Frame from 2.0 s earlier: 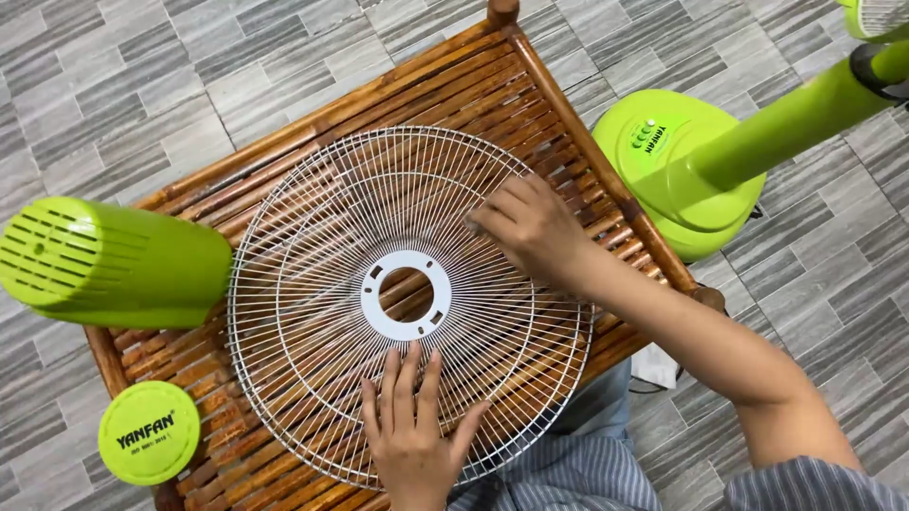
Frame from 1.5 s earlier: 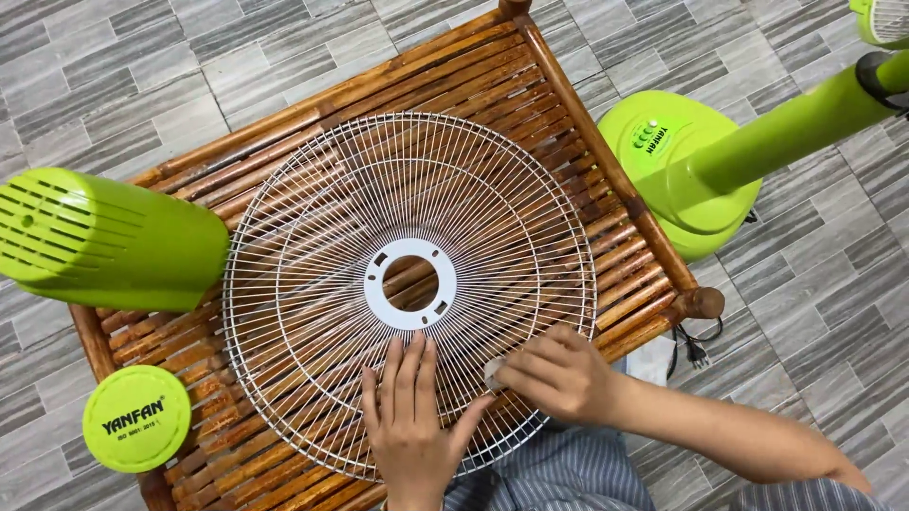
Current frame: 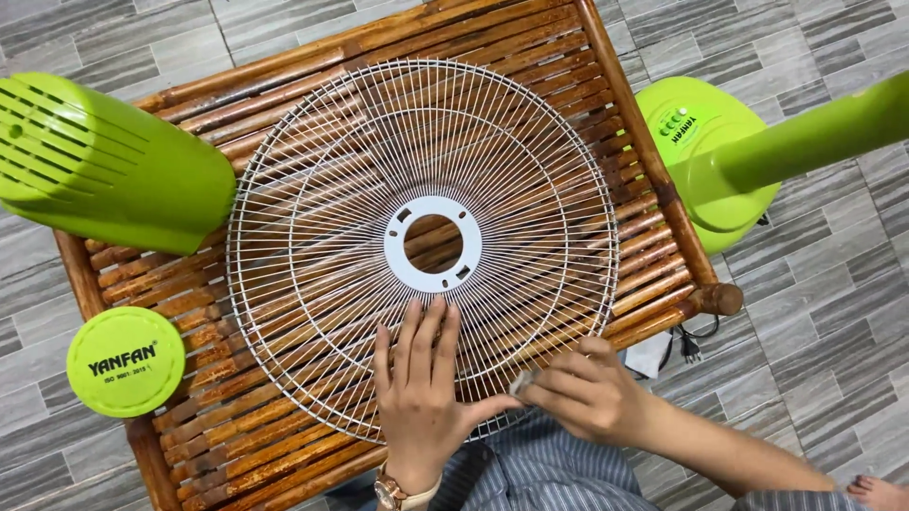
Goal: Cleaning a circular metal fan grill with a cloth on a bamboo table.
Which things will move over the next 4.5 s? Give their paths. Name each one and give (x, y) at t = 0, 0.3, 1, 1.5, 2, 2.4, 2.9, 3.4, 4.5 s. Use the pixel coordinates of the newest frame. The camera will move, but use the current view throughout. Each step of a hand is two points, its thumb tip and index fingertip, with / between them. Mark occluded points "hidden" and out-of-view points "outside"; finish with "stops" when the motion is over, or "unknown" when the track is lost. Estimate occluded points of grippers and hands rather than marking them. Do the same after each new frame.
round white wire fan grill: (429, 247) (429, 244) (426, 252) (426, 252) (429, 250) (422, 246) (413, 243) (408, 247) (400, 244)
small grey cleaning cloth: (523, 383) (628, 346) (629, 321) (681, 261) (587, 168) (462, 208) (446, 202) (433, 173) (305, 89)
left hand: (529, 404)/(452, 309) (516, 390)/(496, 338) (472, 364)/(473, 363) (469, 356)/(423, 317) (504, 350)/(465, 290) (505, 351)/(463, 288) (505, 350)/(460, 285) (502, 346)/(456, 283) (506, 339)/(458, 278)
right hand: (527, 394)/(519, 387) (620, 340)/(625, 340) (632, 330)/(638, 318) (687, 272)/(695, 260) (586, 171)/(583, 165) (469, 197)/(459, 189) (445, 209)/(442, 200) (429, 166)/(428, 173) (294, 85)/(297, 79)

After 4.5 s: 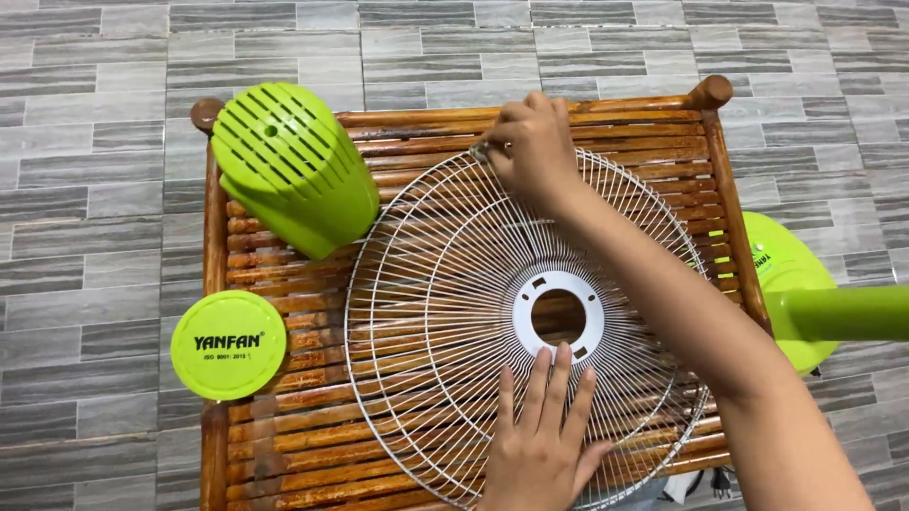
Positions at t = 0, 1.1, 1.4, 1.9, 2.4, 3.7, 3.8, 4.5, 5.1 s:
round white wire fan grill: (545, 321) (529, 315) (529, 329) (522, 348) (539, 339) (556, 336) (556, 338) (558, 334) (545, 295)
small grey cleaning cloth: (484, 149) (426, 197) (417, 220) (446, 296) hidden outside outside outside (683, 447)
left hand: (614, 443)/(588, 369) (610, 446)/(589, 370) (611, 446)/(583, 371) (586, 497)/(580, 443) (472, 495)/(383, 395) (452, 493)/(395, 411) (456, 497)/(395, 413) (454, 495)/(401, 429) (418, 476)/(405, 454)
right hand: (477, 143)/(481, 139) (428, 188)/(429, 193) (422, 230)/(416, 226) (463, 301)/(457, 300) (506, 166)/(511, 199) outside outside outside (687, 472)/(675, 459)

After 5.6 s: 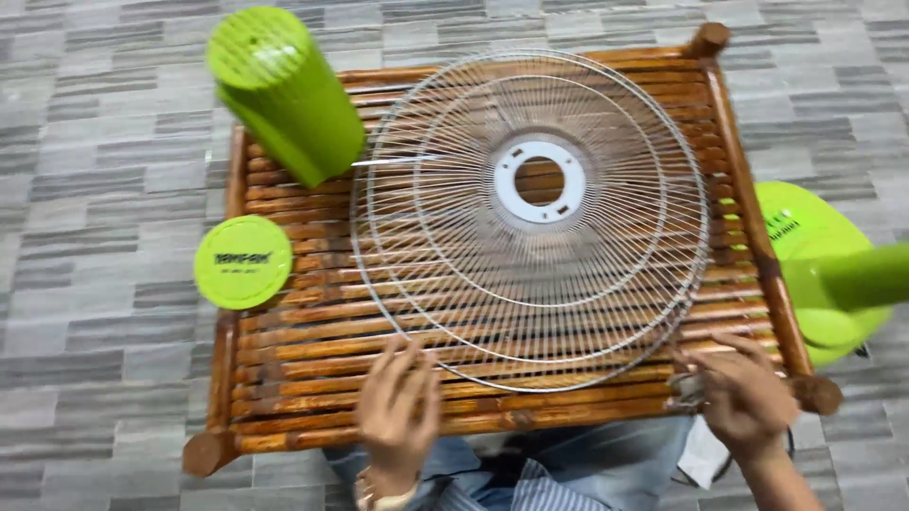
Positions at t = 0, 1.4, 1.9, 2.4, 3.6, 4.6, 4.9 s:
round white wire fan grill: (534, 206) (546, 216) (531, 232) (533, 229) (538, 225) (533, 240) (536, 249)
small grey cleaning cloth: (686, 385) (515, 349) (508, 378) (531, 350) (623, 349) (565, 270) (593, 330)
left hand: (433, 372)/(429, 352) (509, 384)/(485, 314) (494, 401)/(481, 335) (520, 365)/(527, 312) (554, 347)/(551, 297) (551, 363)/(536, 313) (539, 371)/(534, 324)
right hand: (704, 365)/(694, 360) (514, 367)/(511, 354) (510, 408)/(510, 391) (525, 381)/(524, 368) (567, 420)/(608, 362) (546, 337)/(551, 273) (543, 413)/(575, 342)

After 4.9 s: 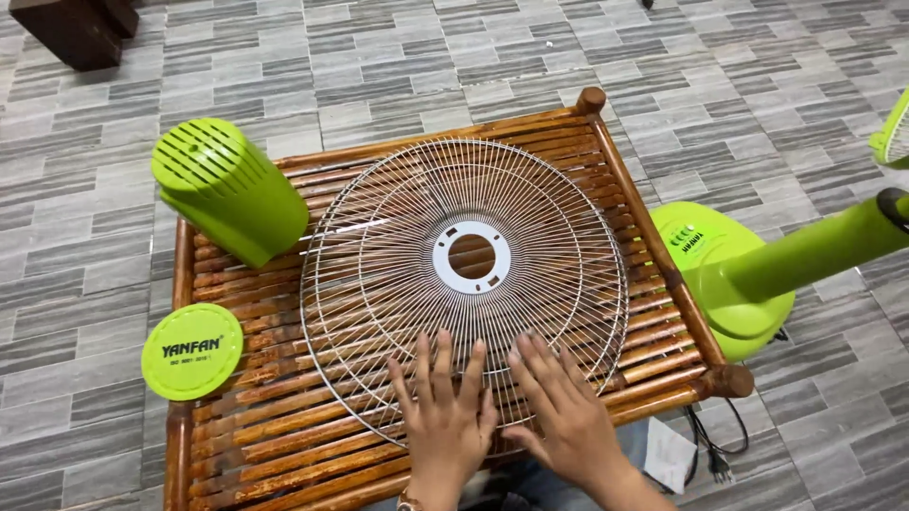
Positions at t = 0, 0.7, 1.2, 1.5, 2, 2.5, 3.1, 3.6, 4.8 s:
small grey cleaning cloth: (527, 341) (592, 238) (484, 172) (434, 203) (422, 226) (409, 250) (411, 246) (439, 161) (421, 216)
right hand: (496, 428)/(511, 354) (605, 229)/(602, 224) (480, 163)/(489, 159) (433, 208)/(436, 208) (413, 326)/(412, 322) (422, 285)/(413, 273) (444, 261)/(423, 240) (465, 165)/(460, 144) (440, 233)/(436, 218)

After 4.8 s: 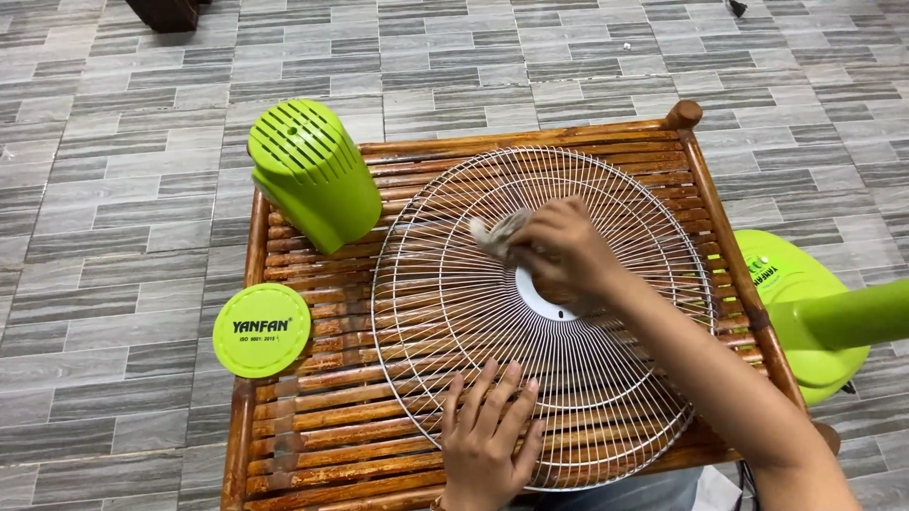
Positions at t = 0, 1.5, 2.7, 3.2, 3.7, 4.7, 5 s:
small grey cleaning cloth: (498, 234) (531, 341) (477, 264) (483, 235) (460, 231) (758, 326) (736, 384)
left hand: (542, 421)/(535, 385) (538, 417)/(532, 389) (531, 412)/(476, 361) (528, 409)/(474, 358) (526, 412)/(476, 359) (577, 493)/(592, 440) (582, 480)/(586, 450)
right hand: (516, 254)/(514, 239) (565, 362)/(558, 363) (494, 323)/(471, 254) (507, 299)/(483, 242) (491, 300)/(462, 244) (770, 333)/(777, 315) (749, 397)/(754, 378)

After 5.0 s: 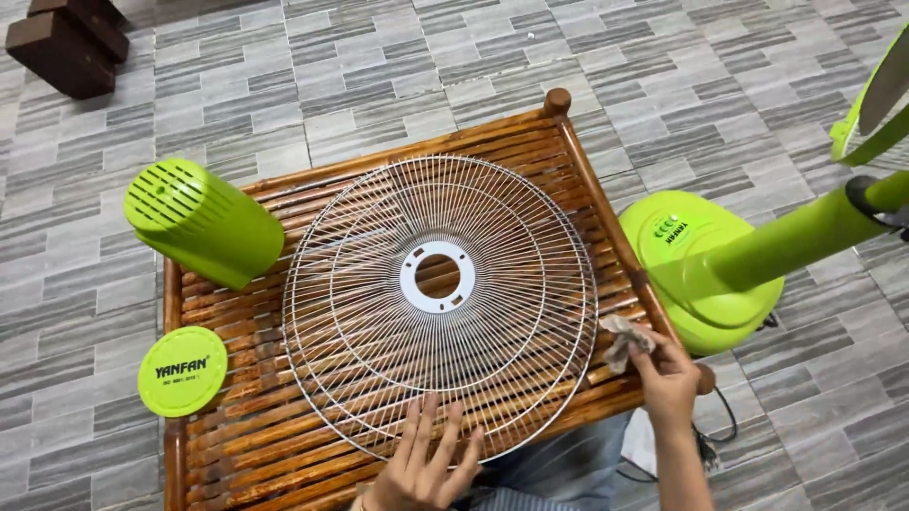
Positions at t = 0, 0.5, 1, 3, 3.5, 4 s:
round white wire fan grill: (439, 291) (488, 251) (473, 131) (318, 162) (329, 162) (460, 241)
small grey cleaning cloth: (623, 341) (630, 357) (633, 362) hidden hidden hidden
left hand: (481, 456)/(478, 427) (503, 417)/(456, 332) (404, 179)/(362, 136) outside/(70, 474) outside/(86, 461) (270, 390)/(296, 380)
right hand: (635, 351)/(639, 331) (639, 370)/(643, 345) (641, 376)/(643, 350) unknown

